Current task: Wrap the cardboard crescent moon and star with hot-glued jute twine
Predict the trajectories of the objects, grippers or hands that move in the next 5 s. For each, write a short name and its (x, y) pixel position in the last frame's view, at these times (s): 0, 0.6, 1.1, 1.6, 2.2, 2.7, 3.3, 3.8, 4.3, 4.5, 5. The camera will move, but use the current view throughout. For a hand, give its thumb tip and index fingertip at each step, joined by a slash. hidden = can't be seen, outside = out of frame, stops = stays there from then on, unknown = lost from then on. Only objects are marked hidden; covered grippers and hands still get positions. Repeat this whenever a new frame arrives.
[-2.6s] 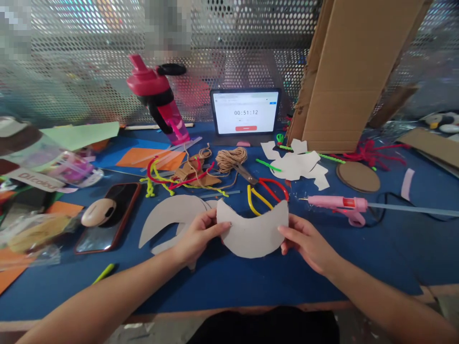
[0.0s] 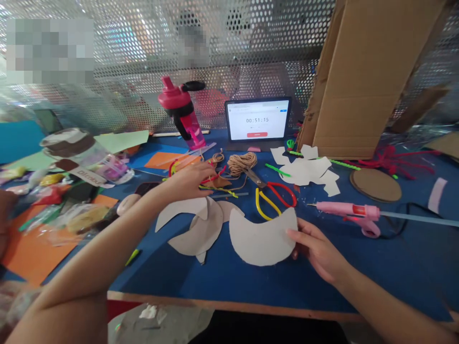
white cardboard crescent: (263, 243) (263, 241) (259, 254) (255, 255) stops
twine-wrapped crescent with flowers: (215, 178) (204, 153) (212, 172) (224, 196) (268, 268) (243, 178) (238, 175) (242, 183) (257, 176) (256, 180) (241, 179)
neon yellow twisted pipe cleaner: (176, 166) (188, 166) (184, 181) (176, 207) stops
red twisted pipe cleaner: (197, 179) (198, 155) (189, 165) (170, 187) stops
left hand: (213, 189)/(217, 176) (201, 141)/(203, 140) unknown
right hand: (284, 228)/(275, 224) (285, 226)/(277, 223) (276, 234)/(274, 236) (248, 211)/(245, 211) (290, 266)/(286, 266) (267, 184)/(252, 188) (268, 207)/(262, 205) (271, 201)/(264, 200) (267, 212)/(266, 221) (262, 215)/(256, 227) (256, 213)/(242, 231)

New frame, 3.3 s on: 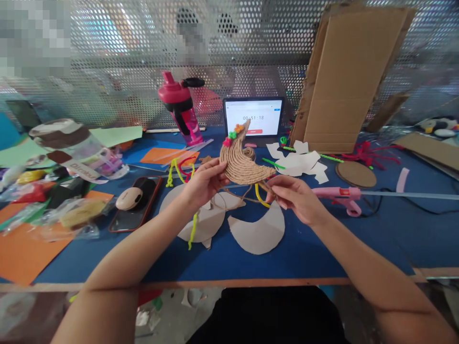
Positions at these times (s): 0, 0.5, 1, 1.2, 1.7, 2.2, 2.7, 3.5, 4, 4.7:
twine-wrapped crescent with flowers: (240, 165) (244, 172) (258, 165) (256, 169) (243, 168) (238, 164) (235, 158) (232, 175) stops
left hand: (229, 164)/(226, 165) (236, 171)/(234, 170) (234, 169)/(240, 170) (243, 179)/(248, 174) (230, 168)/(226, 176) (220, 162)/(218, 168) (227, 164)/(225, 167) (230, 167)/(219, 171) (228, 168)/(223, 170) (225, 167)/(221, 169)
right hand: (272, 188)/(265, 188) (273, 184)/(265, 186) (270, 193)/(268, 203) (265, 198)/(260, 210) (259, 197)/(247, 213) (264, 193)/(251, 206) (253, 205)/(251, 205) (254, 205)/(249, 204) (254, 204)/(252, 197) (266, 191)/(269, 192)

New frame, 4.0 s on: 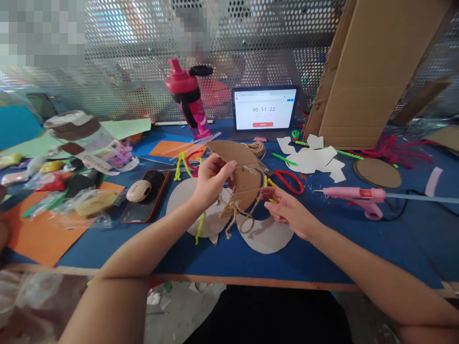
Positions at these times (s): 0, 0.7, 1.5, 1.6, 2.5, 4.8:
twine-wrapped crescent with flowers: (244, 172) (243, 172) hidden hidden (231, 104) hidden
right hand: (263, 202)/(261, 195) (277, 189)/(279, 190) (291, 192)/(289, 187) (295, 206)/(292, 202) (305, 226)/(300, 227) (301, 230)/(296, 230)

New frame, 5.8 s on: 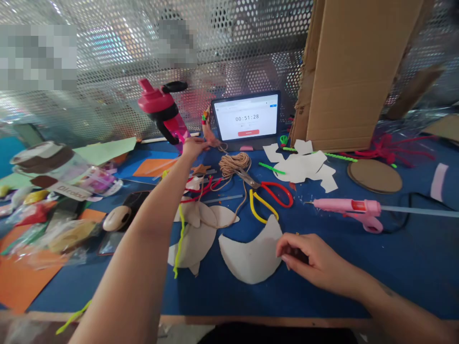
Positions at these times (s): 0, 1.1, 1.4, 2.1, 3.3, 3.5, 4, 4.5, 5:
twine-wrapped star: (202, 170) (186, 159) (221, 183) (271, 248) (266, 243) (264, 244) (262, 244) (262, 243) (233, 206)
right hand: (285, 259)/(280, 262) (282, 252)/(281, 254) (286, 249)/(283, 248) (286, 245)/(284, 243) (280, 242)/(285, 257) (281, 243)/(285, 259) (279, 240)/(290, 259) (282, 240)/(287, 257) (282, 239)/(292, 237)

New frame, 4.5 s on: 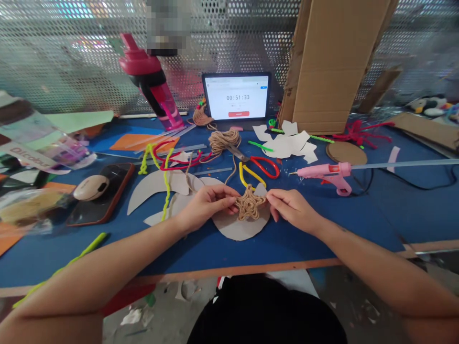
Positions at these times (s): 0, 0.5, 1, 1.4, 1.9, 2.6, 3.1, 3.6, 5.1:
white cardboard crescent: (241, 227) (241, 227) (237, 224) (219, 219) stops
twine-wrapped star: (249, 204) (221, 170) (226, 170) (242, 204) stops
white cardboard star: (182, 158) (182, 158) (182, 158) (182, 158) (182, 158) (187, 158) (220, 181) (278, 221) (294, 217)
left hand: (239, 200)/(239, 197) (211, 169)/(212, 166) (214, 169)/(214, 167) (223, 183)/(222, 182) (174, 161)/(170, 155) (191, 163)/(189, 154) unknown
right hand: (267, 196)/(271, 213) (267, 200)/(276, 201) (261, 209)/(269, 206) (261, 194)/(252, 186) (265, 202)/(260, 202) (267, 206)/(262, 205) (270, 204)/(264, 204) (311, 211)/(304, 209) (303, 231)/(297, 209)

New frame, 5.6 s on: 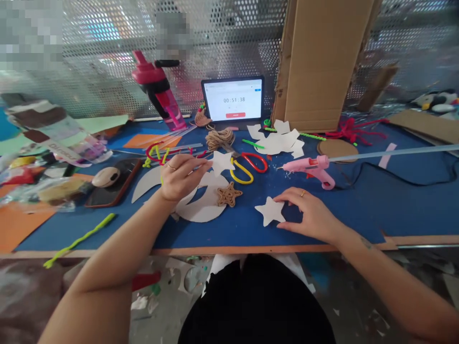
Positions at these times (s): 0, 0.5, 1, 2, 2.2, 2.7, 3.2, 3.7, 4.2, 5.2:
white cardboard star: (222, 162) (219, 166) (220, 166) (200, 153) stops
left hand: (207, 166)/(211, 168) (209, 178)/(208, 171) (207, 179)/(205, 176) (196, 150)/(189, 150) (207, 157)/(203, 152) (269, 255)/(277, 232) (262, 248)/(276, 232) stops
right hand: (278, 223)/(274, 203) (276, 225)/(274, 202) (279, 222)/(274, 202) (278, 223)/(274, 204) (278, 222)/(274, 204) (279, 220)/(273, 206) (277, 220)/(272, 205) (285, 215)/(280, 210) (288, 216)/(299, 229) (289, 218)/(299, 230)

